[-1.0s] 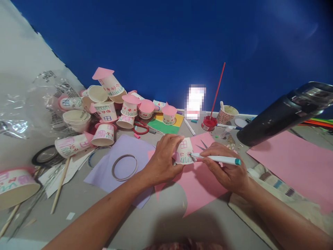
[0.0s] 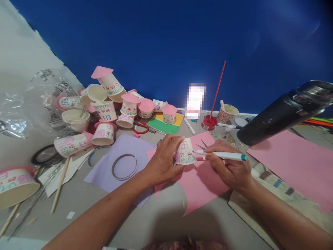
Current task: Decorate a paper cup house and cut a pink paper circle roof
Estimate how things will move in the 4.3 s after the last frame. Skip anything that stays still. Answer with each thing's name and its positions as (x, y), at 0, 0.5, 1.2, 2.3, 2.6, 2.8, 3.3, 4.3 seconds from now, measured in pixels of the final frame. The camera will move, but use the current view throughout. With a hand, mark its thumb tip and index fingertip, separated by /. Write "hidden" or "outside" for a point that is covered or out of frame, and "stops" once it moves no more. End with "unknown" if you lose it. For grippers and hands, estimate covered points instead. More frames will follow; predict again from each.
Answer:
decorated white paper cup without roof: (185, 152) (184, 156) (184, 157) (186, 150) (185, 146) (182, 141) (182, 140) (177, 139)
white marker with teal end: (221, 155) (213, 162) (211, 164) (223, 146) (215, 137) (210, 138) (207, 142) (201, 143)
left hand: (183, 161)/(187, 141) (191, 167)/(189, 144) (193, 169)/(189, 146) (186, 160)/(186, 137) (178, 158)/(182, 134) (180, 154)/(176, 131) (179, 154)/(175, 131) (177, 148)/(169, 132)
right hand: (208, 153)/(204, 155) (201, 161)/(197, 162) (199, 163)/(194, 164) (212, 145)/(206, 140) (208, 140)/(207, 129) (204, 142)/(204, 129) (204, 141)/(198, 135) (202, 148)/(199, 144)

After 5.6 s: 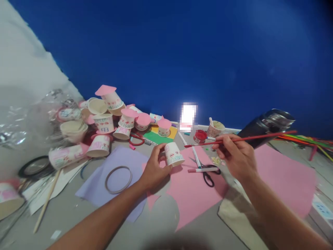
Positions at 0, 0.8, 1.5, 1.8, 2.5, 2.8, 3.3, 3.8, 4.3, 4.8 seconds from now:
decorated white paper cup without roof: (174, 154) (179, 162) (179, 162) (179, 162) (179, 162) (179, 162) (180, 162) (180, 163) (179, 160) (174, 160)
long red paintbrush: (239, 140) (239, 156) (240, 158) (240, 158) (241, 157) (242, 157) (244, 156) (246, 155) (241, 149) (237, 150)
left hand: (174, 165)/(168, 146) (174, 176)/(175, 151) (172, 177)/(176, 152) (173, 177)/(175, 152) (175, 176)/(175, 152) (176, 177)/(176, 152) (176, 178)/(176, 152) (179, 177)/(176, 152) (176, 173)/(176, 148) (170, 173)/(173, 150)
right hand: (224, 136)/(217, 140) (222, 154)/(215, 158) (217, 157)/(211, 161) (222, 156)/(216, 159) (224, 155)/(218, 158) (221, 156)/(215, 160) (224, 154)/(218, 158) (226, 153)/(219, 156) (234, 143)/(226, 149) (234, 145)/(226, 150)

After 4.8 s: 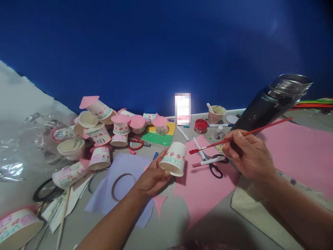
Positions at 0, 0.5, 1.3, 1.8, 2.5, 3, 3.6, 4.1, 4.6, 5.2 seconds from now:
decorated white paper cup without roof: (174, 158) (176, 162) (179, 165) (179, 165) (179, 165) (173, 160) (171, 150) (184, 163) (188, 176) (181, 160)
long red paintbrush: (241, 135) (234, 140) (237, 141) (239, 141) (242, 139) (245, 135) (259, 140) (253, 162) (211, 176) (267, 154)
left hand: (170, 174)/(172, 148) (173, 177)/(177, 149) (175, 180)/(181, 153) (175, 180)/(181, 153) (174, 180)/(180, 152) (166, 172)/(174, 147) (159, 150)/(177, 155) (180, 179)/(178, 151) (188, 187)/(182, 154) (179, 174)/(176, 147)
right hand: (235, 131)/(227, 138) (228, 138)/(219, 143) (228, 139)/(220, 144) (228, 141)/(220, 146) (232, 137)/(223, 143) (235, 130)/(227, 136) (234, 135)/(225, 137) (213, 148)/(210, 143) (198, 197)/(190, 159) (250, 146)/(231, 147)

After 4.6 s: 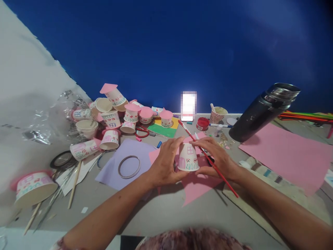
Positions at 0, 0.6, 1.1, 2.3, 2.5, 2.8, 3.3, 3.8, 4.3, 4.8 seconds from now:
decorated white paper cup without roof: (188, 157) (183, 146) (183, 146) (183, 147) (182, 148) (182, 148) (182, 149) (185, 149) (175, 144) (173, 142)
long red paintbrush: (208, 158) (253, 138) (248, 139) (246, 140) (245, 140) (243, 142) (238, 143) (255, 134) (250, 130) (243, 130)
left hand: (187, 169)/(186, 137) (180, 157)/(180, 134) (178, 158)/(180, 134) (178, 159)/(181, 136) (178, 159)/(180, 136) (178, 159)/(181, 137) (178, 160)/(181, 137) (175, 161)/(181, 136) (176, 152)/(173, 133) (177, 151)/(174, 134)
right hand: (195, 175)/(192, 143) (242, 133)/(227, 133) (234, 138)/(225, 142) (233, 138)/(224, 142) (232, 139)/(223, 144) (228, 143)/(219, 149) (227, 142)/(218, 148) (237, 130)/(226, 134) (235, 124)/(226, 131) (229, 126)/(220, 132)

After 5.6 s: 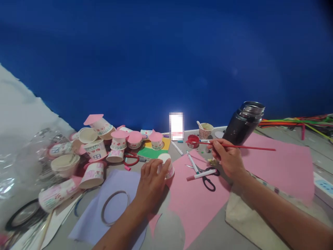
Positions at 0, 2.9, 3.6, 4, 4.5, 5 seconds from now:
decorated white paper cup without roof: (166, 166) (166, 165) (184, 182) (188, 180) (187, 181) (186, 178)
long red paintbrush: (232, 146) (191, 116) stops
left hand: (158, 174)/(170, 161) (163, 172)/(163, 154) (181, 195)/(176, 164) (183, 203)/(178, 162) (181, 199)/(180, 166) (184, 199)/(179, 163)
right hand: (213, 141)/(209, 143) (208, 217)/(207, 221) (188, 188)/(179, 162) (194, 202)/(184, 163) (192, 196)/(182, 164) (191, 198)/(183, 163)

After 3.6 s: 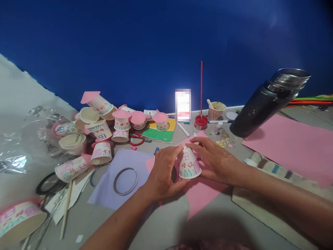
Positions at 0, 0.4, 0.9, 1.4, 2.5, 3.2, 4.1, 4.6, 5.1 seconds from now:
decorated white paper cup without roof: (189, 163) (194, 162) (192, 163) (192, 160) (171, 144) (171, 147) (168, 147) stops
left hand: (186, 175)/(182, 147) (188, 182)/(184, 144) (186, 178)/(186, 148) (189, 178)/(184, 145) (162, 150)/(170, 141) (168, 154)/(171, 140) (174, 203)/(179, 190) (135, 194)/(138, 193) (160, 186)/(161, 172)
right hand: (193, 169)/(184, 144) (200, 183)/(190, 145) (197, 177)/(188, 146) (196, 179)/(189, 145) (200, 152)/(196, 142) (206, 143)/(203, 144) (238, 142)/(239, 150) (243, 165)/(242, 169) (180, 157)/(178, 140)

